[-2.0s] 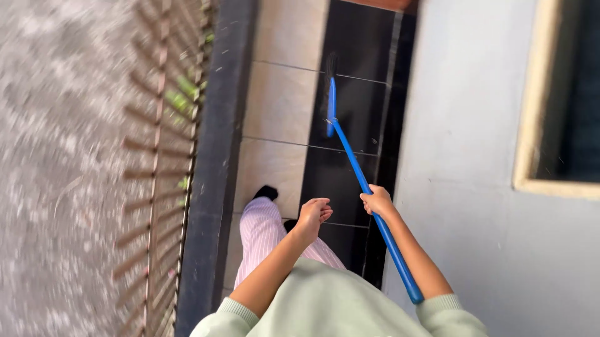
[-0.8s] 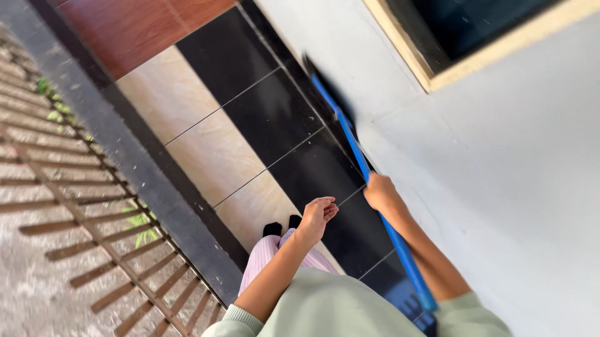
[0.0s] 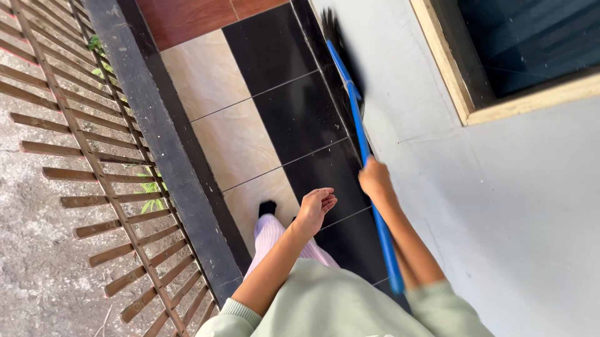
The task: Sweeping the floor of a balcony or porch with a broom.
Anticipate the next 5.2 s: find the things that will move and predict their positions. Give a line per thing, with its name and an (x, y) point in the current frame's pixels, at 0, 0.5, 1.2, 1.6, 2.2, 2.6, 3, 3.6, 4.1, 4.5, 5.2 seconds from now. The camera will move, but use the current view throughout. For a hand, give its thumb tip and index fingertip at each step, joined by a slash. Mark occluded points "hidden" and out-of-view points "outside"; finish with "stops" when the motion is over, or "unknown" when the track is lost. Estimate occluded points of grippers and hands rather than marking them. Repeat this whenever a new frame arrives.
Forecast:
blue broom with black bristles: (364, 147) (338, 108) (342, 215) (322, 179) (322, 215) (302, 181) (347, 236) (269, 186) (310, 210) (316, 205) (329, 128)
left hand: (326, 191)/(332, 189) (298, 166)/(304, 164) (303, 184)/(309, 185) (295, 190)/(300, 190) (294, 210)/(299, 210) (280, 211)/(287, 210) (289, 211)/(295, 212) (252, 209)/(260, 209) (248, 200)/(256, 199) (255, 191)/(262, 191) (278, 134)/(285, 134)
right hand: (363, 170)/(369, 164) (338, 126)/(341, 127) (334, 218)/(336, 226) (320, 197)/(323, 199) (316, 218)/(320, 228) (306, 199)/(308, 201) (347, 259)/(348, 268) (267, 197)/(269, 201) (317, 230)/(325, 239) (320, 209)/(324, 215) (333, 154)/(333, 155)

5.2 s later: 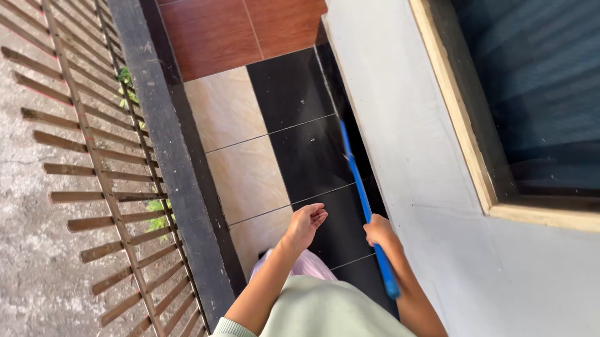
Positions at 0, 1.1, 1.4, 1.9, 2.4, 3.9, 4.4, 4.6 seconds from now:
blue broom with black bristles: (363, 197) (316, 155) (309, 119) (316, 122) (339, 142) (271, 67) (255, 173) (249, 151)
left hand: (316, 205)/(322, 205) (296, 164)/(304, 163) (289, 150)/(295, 150) (283, 141)/(290, 141) (279, 136)/(285, 135) (265, 107)/(269, 103) (255, 154)/(253, 151) (257, 169)/(255, 166)
right hand: (365, 224)/(365, 226) (314, 165)/(322, 171) (322, 142)/(324, 142) (316, 134)/(321, 133) (340, 160)/(342, 160) (294, 74)/(295, 70) (277, 151)/(277, 146) (266, 143)/(265, 139)

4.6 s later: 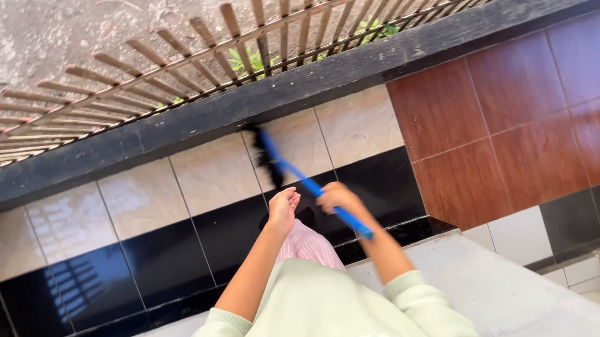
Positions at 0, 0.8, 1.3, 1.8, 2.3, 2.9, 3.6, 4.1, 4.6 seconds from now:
blue broom with black bristles: (308, 184) (311, 208) (374, 167) (342, 187) (292, 198) (288, 155) (412, 118) (464, 106) (481, 102)
left hand: (291, 190)/(294, 187) (320, 189)/(323, 186) (308, 194)/(312, 190) (304, 188)/(306, 187) (274, 181)/(279, 185) (266, 147)/(278, 150) (320, 127)/(324, 129) (365, 117)/(366, 120) (431, 109)/(430, 112)
right hand: (316, 202)/(321, 201) (331, 232)/(333, 230) (376, 187)/(382, 186) (360, 203)/(361, 204) (316, 217)/(309, 207) (273, 163)/(273, 165) (403, 119)/(407, 122) (453, 107)/(457, 108) (471, 102)/(474, 105)

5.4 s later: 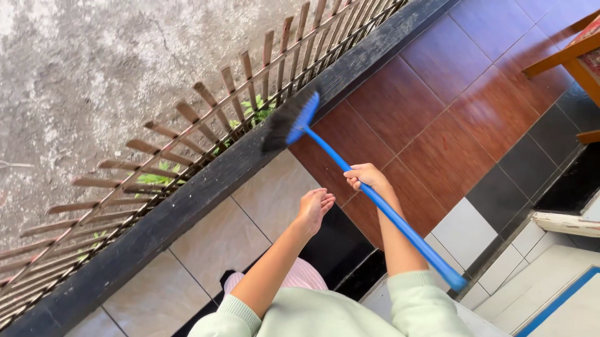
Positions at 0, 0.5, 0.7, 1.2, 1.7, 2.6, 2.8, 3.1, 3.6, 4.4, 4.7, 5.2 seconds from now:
blue broom with black bristles: (354, 177) (377, 183) (344, 221) (260, 253) (351, 182) (249, 241) (257, 232) (332, 199) (372, 239) (309, 251) (344, 206) (314, 228)
left hand: (323, 191)/(326, 188) (315, 192)/(318, 189) (308, 204)/(311, 201) (265, 224)/(267, 219) (279, 235)/(285, 231) (257, 227)/(259, 220) (258, 232)/(261, 227) (272, 243)/(277, 238) (323, 247)/(328, 246) (292, 248)/(294, 251) (298, 218)/(301, 222) (307, 212)/(311, 215)
right hand: (346, 171)/(346, 172) (369, 183)/(372, 184) (340, 220)/(346, 220) (273, 260)/(278, 259) (347, 202)/(351, 201) (260, 251)/(261, 251) (276, 242)/(279, 242) (331, 214)/(337, 218) (368, 262)/(370, 265) (296, 255)/(289, 262) (324, 231)/(322, 235) (300, 234)/(297, 239)

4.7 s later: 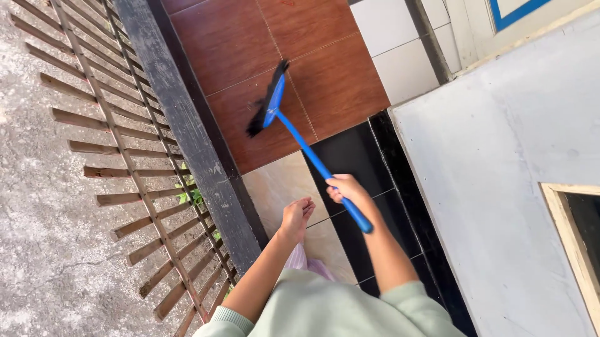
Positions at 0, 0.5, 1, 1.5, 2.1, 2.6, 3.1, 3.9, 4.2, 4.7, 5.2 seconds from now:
blue broom with black bristles: (308, 152) (320, 187) (294, 114) (283, 85) (391, 83) (334, 36) (387, 51) outside outside outside (430, 35)
left hand: (305, 200)/(310, 197) (302, 190)/(306, 186) (281, 168)/(284, 163) (296, 127)/(298, 122) (353, 80)/(356, 77) (335, 54)/(340, 53) (347, 45)/(352, 45) (411, 15)/(411, 26) (433, 13)/(428, 14) outside outside/(406, 3)
right hand: (326, 180)/(329, 184) (321, 202)/(325, 208) (316, 140)/(322, 144) (303, 95)/(304, 97) (397, 108)/(401, 110) (345, 57)/(347, 62) (377, 68)/(381, 71) (408, 18)/(404, 28) outside/(427, 15) (417, 16)/(414, 22) (431, 31)/(434, 35)

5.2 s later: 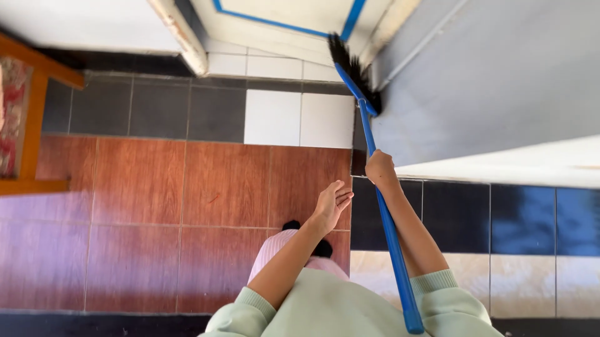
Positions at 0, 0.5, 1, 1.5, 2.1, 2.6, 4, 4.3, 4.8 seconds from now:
blue broom with black bristles: (375, 164) (385, 221) (392, 223) (373, 166) (376, 131) (374, 131) (284, 206) (319, 189) (289, 185)
left hand: (338, 181)/(345, 183) (347, 196)/(351, 196) (345, 211)/(351, 210) (328, 191)/(336, 191) (330, 138)/(336, 140) (328, 135)/(335, 137) (281, 203)/(291, 201) (269, 199)/(280, 196) (260, 191)/(270, 188)
right hand: (373, 162)/(376, 160) (388, 239)/(389, 226) (394, 233)/(393, 231) (376, 163)/(374, 154) (376, 138)/(376, 139) (373, 131)/(373, 128) (305, 230)/(308, 229) (335, 222)/(335, 219) (297, 200)/(300, 202)

